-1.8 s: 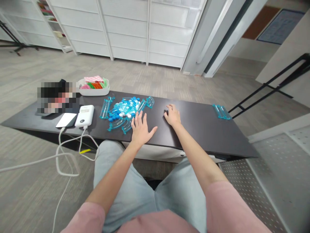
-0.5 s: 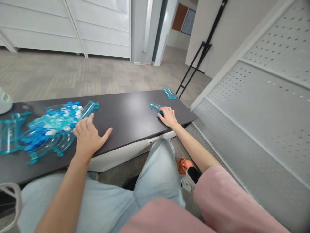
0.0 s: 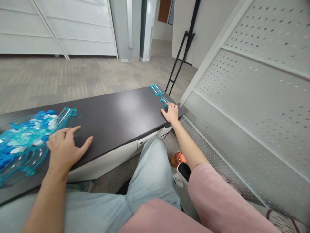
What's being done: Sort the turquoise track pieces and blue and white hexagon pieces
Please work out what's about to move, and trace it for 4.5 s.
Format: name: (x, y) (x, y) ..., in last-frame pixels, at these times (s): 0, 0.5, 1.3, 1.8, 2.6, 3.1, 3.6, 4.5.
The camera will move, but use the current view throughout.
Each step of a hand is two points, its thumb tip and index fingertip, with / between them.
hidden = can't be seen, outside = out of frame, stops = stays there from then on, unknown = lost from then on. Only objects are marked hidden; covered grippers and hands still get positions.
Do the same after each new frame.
straight turquoise track piece: (63, 118) (63, 118) (63, 118) (64, 117) (77, 115) (105, 124) (110, 127) (128, 112)
left hand: (90, 135)/(81, 123) (90, 136)/(87, 127) (63, 130)/(48, 122) (64, 124)/(56, 118) (63, 120)/(83, 122) (107, 130)/(100, 127) (109, 140)/(106, 129) (99, 134)/(98, 133)
right hand: (162, 109)/(165, 105) (162, 110)/(166, 103) (164, 109)/(169, 102) (164, 110)/(169, 103) (164, 109)/(169, 103) (164, 110)/(168, 104) (164, 110)/(168, 104) (128, 120)/(127, 119)

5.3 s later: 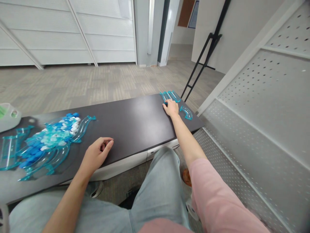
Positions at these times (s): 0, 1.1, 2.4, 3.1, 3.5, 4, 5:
slightly bent turquoise track piece: (83, 128) (83, 128) (91, 124) (131, 114) (152, 101) (156, 100) (156, 100)
curved turquoise track piece: (37, 167) (37, 167) (37, 167) (37, 167) (37, 167) (37, 167) (41, 160)
left hand: (113, 142)/(113, 142) (115, 142)/(115, 142) (70, 140)/(72, 135) (99, 143)/(103, 142) (101, 142)/(104, 140) (102, 142)/(104, 141) (42, 146)/(50, 144)
right hand: (163, 104)/(164, 103) (158, 107)/(158, 102) (97, 134)/(96, 134) (131, 123)/(133, 122) (154, 110)/(155, 108) (158, 107)/(157, 104) (94, 153)/(85, 148)

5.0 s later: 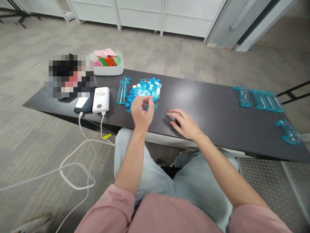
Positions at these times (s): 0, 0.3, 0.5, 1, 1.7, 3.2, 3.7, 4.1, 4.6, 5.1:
curved turquoise track piece: (151, 114) (151, 114) (154, 116) (188, 120) (260, 126) (277, 129) (285, 132) stops
curved turquoise track piece: (139, 108) (139, 107) (140, 109) (155, 116) (161, 119) (164, 118) (164, 119) (192, 120) (195, 118) (220, 121)
left hand: (150, 99)/(153, 100) (141, 106)/(140, 103) (143, 108)/(142, 105) (158, 116)/(157, 112) (164, 120)/(160, 115) (164, 121)/(167, 113) (165, 121)/(166, 114) (187, 131)/(185, 115) (181, 121)/(178, 117) (181, 122)/(177, 117)
right hand: (171, 122)/(165, 115) (152, 124)/(145, 118) (155, 124)/(151, 119) (185, 127)/(186, 120) (256, 132)/(253, 128) (266, 137)/(270, 129) (267, 138)/(280, 132) (233, 129)/(238, 121) (188, 136)/(188, 122) (216, 127)/(214, 124)

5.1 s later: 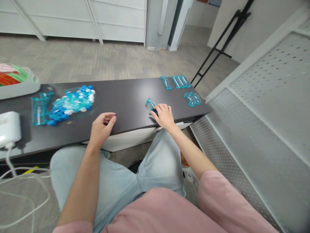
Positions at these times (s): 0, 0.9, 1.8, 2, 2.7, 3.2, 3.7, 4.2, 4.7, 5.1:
curved turquoise track piece: (153, 106) (182, 99) (185, 100) stops
small square turquoise piece: hidden hidden hidden hidden hidden (66, 98) (4, 95) (108, 111) (113, 113) (113, 112)
left hand: (116, 118)/(115, 115) (117, 118)/(115, 116) (105, 114)/(106, 112) (59, 115)/(52, 110) (60, 108)/(55, 102) (72, 99)/(67, 95) outside/(15, 84) (117, 120)/(113, 107) (102, 108)/(95, 95) (87, 107)/(83, 96)
right hand: (150, 111)/(152, 109) (182, 105)/(183, 102) (157, 112)/(157, 105) (154, 114)/(154, 110) (155, 113)/(156, 111) (156, 112)/(157, 110) (157, 112)/(158, 109) (155, 111)/(158, 108) (155, 110)/(158, 108) (115, 118)/(117, 110)

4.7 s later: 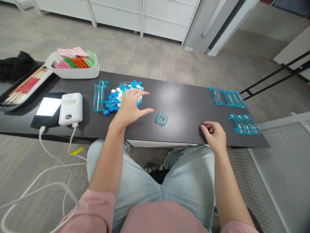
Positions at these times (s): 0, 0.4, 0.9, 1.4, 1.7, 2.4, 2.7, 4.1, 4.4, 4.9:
small square turquoise piece: (162, 119) (162, 118) (185, 112) (195, 102) (201, 93) (199, 91) stops
small square turquoise piece: hidden (133, 99) (165, 115) (170, 112) (171, 112) (181, 109) (206, 98) (197, 91) (199, 96) (199, 96)
left hand: (153, 111)/(150, 95) (137, 104)/(136, 92) (167, 121)/(170, 110) (168, 117)/(170, 109) (169, 116)/(170, 109) (170, 119)/(168, 107) (169, 119)/(168, 108) (170, 115)/(168, 109) (172, 111)/(173, 110) (121, 89)/(118, 82)
right hand: (202, 126)/(203, 124) (159, 123)/(162, 114) (183, 116)/(186, 106) (191, 109)/(194, 102) (198, 97)/(204, 93) (179, 116)/(177, 110) (200, 103)/(202, 99) (192, 94)/(196, 87) (169, 101)/(168, 91) (135, 103)/(135, 97)

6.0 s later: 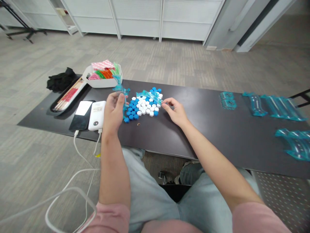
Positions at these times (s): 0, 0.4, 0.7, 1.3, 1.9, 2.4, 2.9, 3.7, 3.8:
curved turquoise track piece: (120, 89) (142, 87) (143, 90) (144, 102) (148, 104) (178, 124) (176, 124) (183, 124) (184, 124)
curved turquoise track piece: (153, 97) (158, 95) (160, 96) (170, 87) (172, 86) (186, 90) (198, 107) (276, 139) (278, 139)
left hand: (123, 92)/(123, 95) (142, 94)/(137, 92) (144, 96)/(138, 91) (140, 105)/(144, 102) (151, 108)/(145, 96) (175, 127)/(173, 120) (179, 128)/(174, 117) (185, 126)/(182, 123) (186, 126)/(182, 122)
right hand: (161, 103)/(161, 104) (168, 100)/(166, 102) (170, 99)/(167, 101) (178, 93)/(177, 96) (180, 92)/(179, 95) (188, 97)/(190, 99) (203, 116)/(202, 116) (274, 149)/(270, 147) (275, 149)/(270, 147)

